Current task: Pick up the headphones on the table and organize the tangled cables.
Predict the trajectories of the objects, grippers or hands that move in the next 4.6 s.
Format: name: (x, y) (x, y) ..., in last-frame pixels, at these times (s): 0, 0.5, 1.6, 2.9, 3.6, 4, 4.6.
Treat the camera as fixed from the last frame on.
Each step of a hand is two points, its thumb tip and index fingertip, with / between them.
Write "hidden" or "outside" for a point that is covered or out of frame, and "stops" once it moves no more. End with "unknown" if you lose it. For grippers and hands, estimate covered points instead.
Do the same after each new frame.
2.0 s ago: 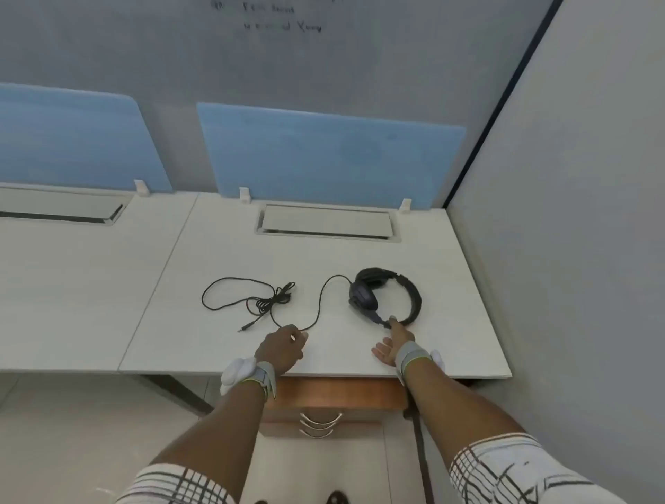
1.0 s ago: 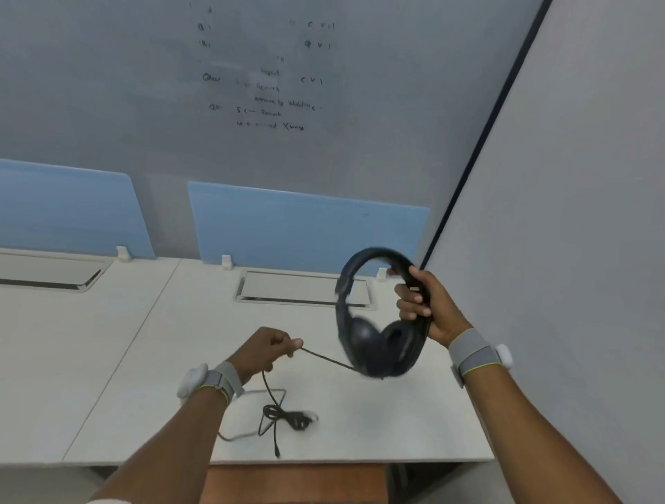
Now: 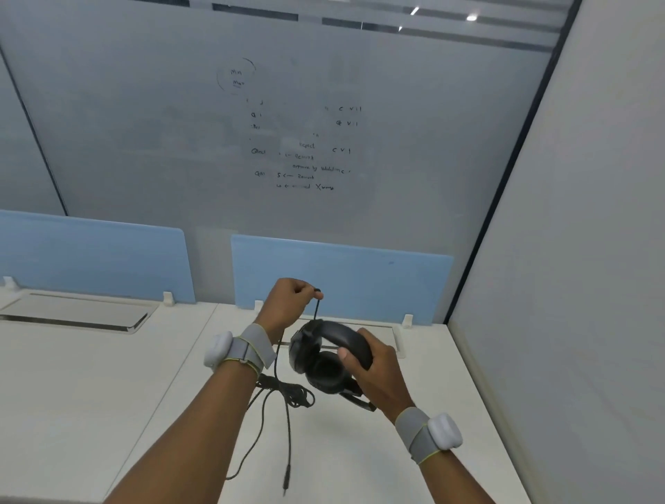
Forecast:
black wired headphones: (330, 358) (336, 337) (371, 254) (357, 382) (370, 300) (357, 435) (337, 451)
left hand: (307, 288)/(320, 297) (332, 300)/(337, 295) (319, 367)/(335, 378) (331, 283)/(313, 298) (344, 388)/(346, 415) (324, 378)/(323, 392) (307, 411)/(310, 413)
right hand: (339, 347)/(340, 341) (349, 311)/(352, 316) (411, 228)/(406, 242) (363, 317)/(371, 339) (417, 268)/(403, 288) (348, 358)/(349, 370) (320, 384)/(330, 393)

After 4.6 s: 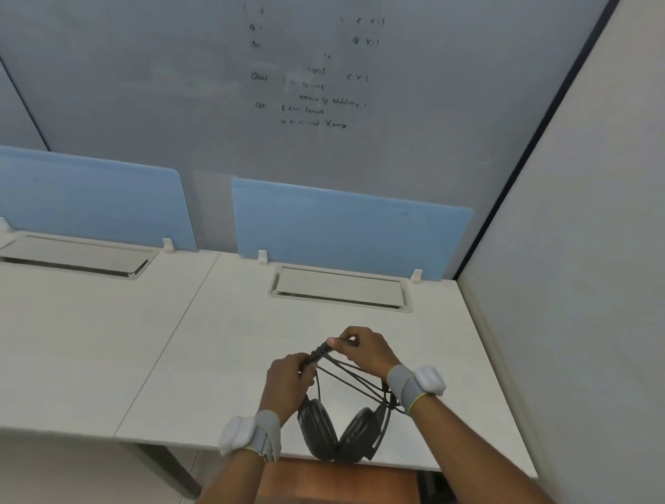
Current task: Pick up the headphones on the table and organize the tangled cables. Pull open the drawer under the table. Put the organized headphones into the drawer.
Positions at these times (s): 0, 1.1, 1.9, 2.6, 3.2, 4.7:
black wired headphones: (343, 403) (320, 394) (320, 394) (313, 395) (314, 484) outside
wood-fronted white drawer: hidden (320, 502) outside outside stops
left hand: (313, 364)/(316, 365) (285, 467)/(279, 492) outside (293, 371)/(286, 387) (280, 503)/outside outside
right hand: (328, 338)/(337, 347) outside outside (327, 381)/(356, 371) (344, 473)/(349, 461) outside

